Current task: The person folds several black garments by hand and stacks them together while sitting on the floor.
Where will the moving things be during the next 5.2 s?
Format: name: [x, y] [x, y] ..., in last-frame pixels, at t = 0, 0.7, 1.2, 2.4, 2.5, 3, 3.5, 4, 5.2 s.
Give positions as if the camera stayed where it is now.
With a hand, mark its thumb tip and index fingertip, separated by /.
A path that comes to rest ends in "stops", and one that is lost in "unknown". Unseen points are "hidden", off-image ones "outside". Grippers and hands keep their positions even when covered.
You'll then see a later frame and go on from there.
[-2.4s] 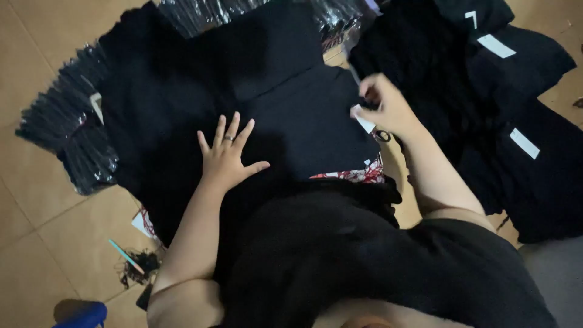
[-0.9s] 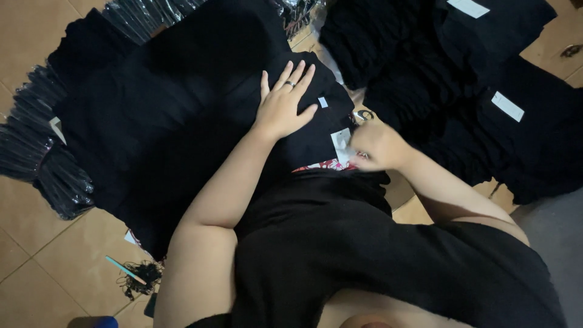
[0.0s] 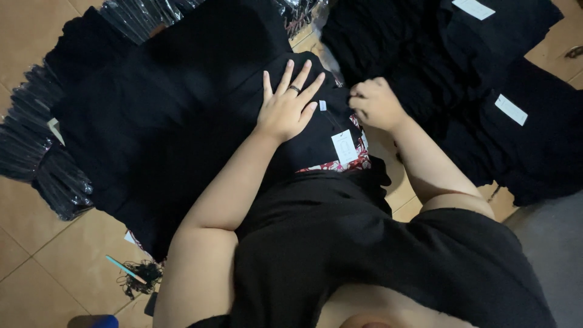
black garment with white hang tag: [239, 129] [237, 131] [237, 131] [234, 134] [231, 136] [234, 137] [224, 144] [220, 146] [179, 189]
left hand: [314, 104]/[324, 75] [311, 98]/[318, 71] [313, 104]/[324, 86] [266, 93]/[277, 74] [258, 91]/[285, 76] [279, 100]/[276, 86] [262, 120]/[237, 93] [274, 85]/[263, 57] [177, 182]/[160, 171]
right hand: [358, 103]/[356, 107] [376, 56]/[371, 43] [326, 43]/[315, 39] [319, 77]/[309, 66] [314, 79]/[285, 85] [346, 52]/[323, 59] [266, 124]/[256, 90] [289, 176]/[271, 141] [242, 190]/[224, 186]

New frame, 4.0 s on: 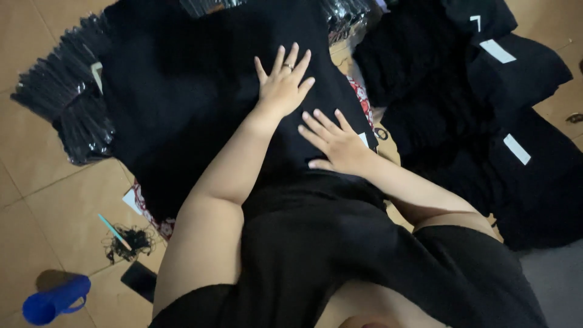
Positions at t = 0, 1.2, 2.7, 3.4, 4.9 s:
black garment with white hang tag: [251, 123] [208, 150] [252, 124] [253, 137] [252, 135]
left hand: [313, 80]/[309, 52] [208, 143]/[188, 134] [210, 144]/[189, 129] [227, 179]/[194, 147] [109, 159]/[113, 154]
right hand: [308, 165]/[300, 128] [271, 160]/[255, 154] [287, 105]/[290, 77] [289, 110]/[288, 84] [271, 120]/[267, 91]

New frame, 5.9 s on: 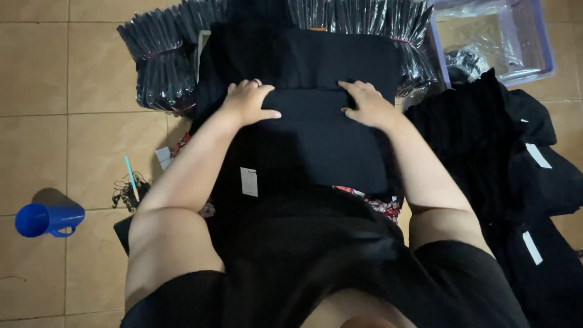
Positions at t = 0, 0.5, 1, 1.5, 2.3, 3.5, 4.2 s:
black garment with white hang tag: [308, 137] [317, 129] [327, 126] [315, 136] [307, 134] [332, 155] hidden
left hand: [278, 114]/[273, 89] [264, 109]/[271, 74] [267, 97]/[283, 82] [289, 170]/[283, 146] [294, 129]/[273, 99] [312, 130]/[316, 127] [277, 92]/[286, 85]
right hand: [343, 112]/[340, 84] [357, 93]/[363, 82] [395, 103]/[391, 92] [356, 155]/[355, 146] [291, 77]/[303, 70] [307, 136]/[306, 132] unknown

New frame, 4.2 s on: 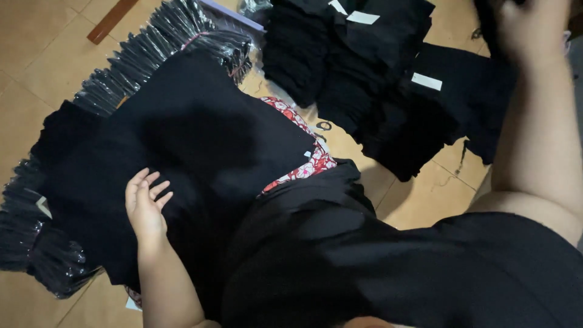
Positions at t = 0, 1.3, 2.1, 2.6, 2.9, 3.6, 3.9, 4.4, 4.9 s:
black garment with white hang tag: [187, 150] [184, 165] [190, 163] [186, 168] [189, 166] [188, 170] [187, 175] [181, 166] [186, 164]
left hand: [142, 183]/[145, 169] [117, 221]/[87, 220] [179, 276]/[173, 288] [143, 304]/[154, 305] [196, 299]/[192, 300] outside/[203, 324] outside [49, 233]/[50, 222] [125, 246]/[119, 259]

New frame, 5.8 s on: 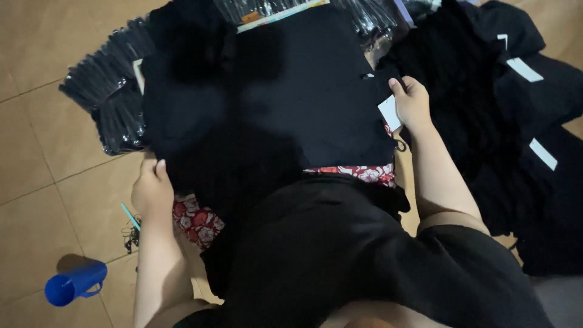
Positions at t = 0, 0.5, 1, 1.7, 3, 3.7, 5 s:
left hand: [162, 161]/[157, 163] [165, 168]/[151, 154] [200, 149]/[173, 129] [186, 148]/[153, 134] [195, 147]/[187, 149] [189, 163]/[191, 156] [269, 136]/[263, 104]
right hand: [392, 83]/[392, 92] [388, 101]/[388, 97] [387, 136]/[387, 140] [384, 109]/[382, 94] unknown

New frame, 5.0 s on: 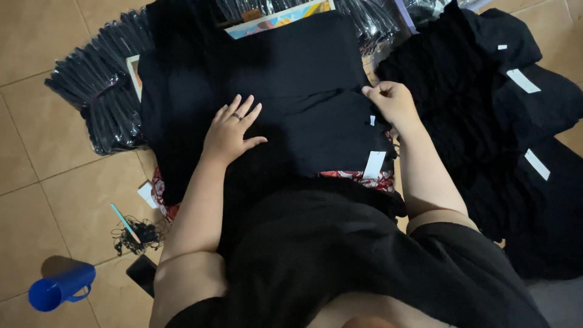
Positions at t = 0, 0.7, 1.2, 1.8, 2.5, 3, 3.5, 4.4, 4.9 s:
black garment with white hang tag: [262, 108] [262, 110] [262, 110] [258, 109] [262, 114] [269, 110] [264, 110] [265, 121] [262, 124]
left hand: [266, 138]/[261, 106] [266, 139]/[259, 104] [267, 141]/[255, 101] [269, 144]/[253, 97] [197, 161]/[169, 137] [154, 65]/[147, 78] [141, 65]/[127, 75] [173, 159]/[169, 165] [149, 140]/[145, 140]
right hand: [369, 90]/[372, 98] [368, 87]/[374, 92] [390, 72]/[392, 80] [369, 95]/[368, 80] [367, 89]/[364, 82] [353, 39]/[335, 14] [354, 22]/[366, 14] [397, 87]/[398, 81] [363, 70]/[354, 63]

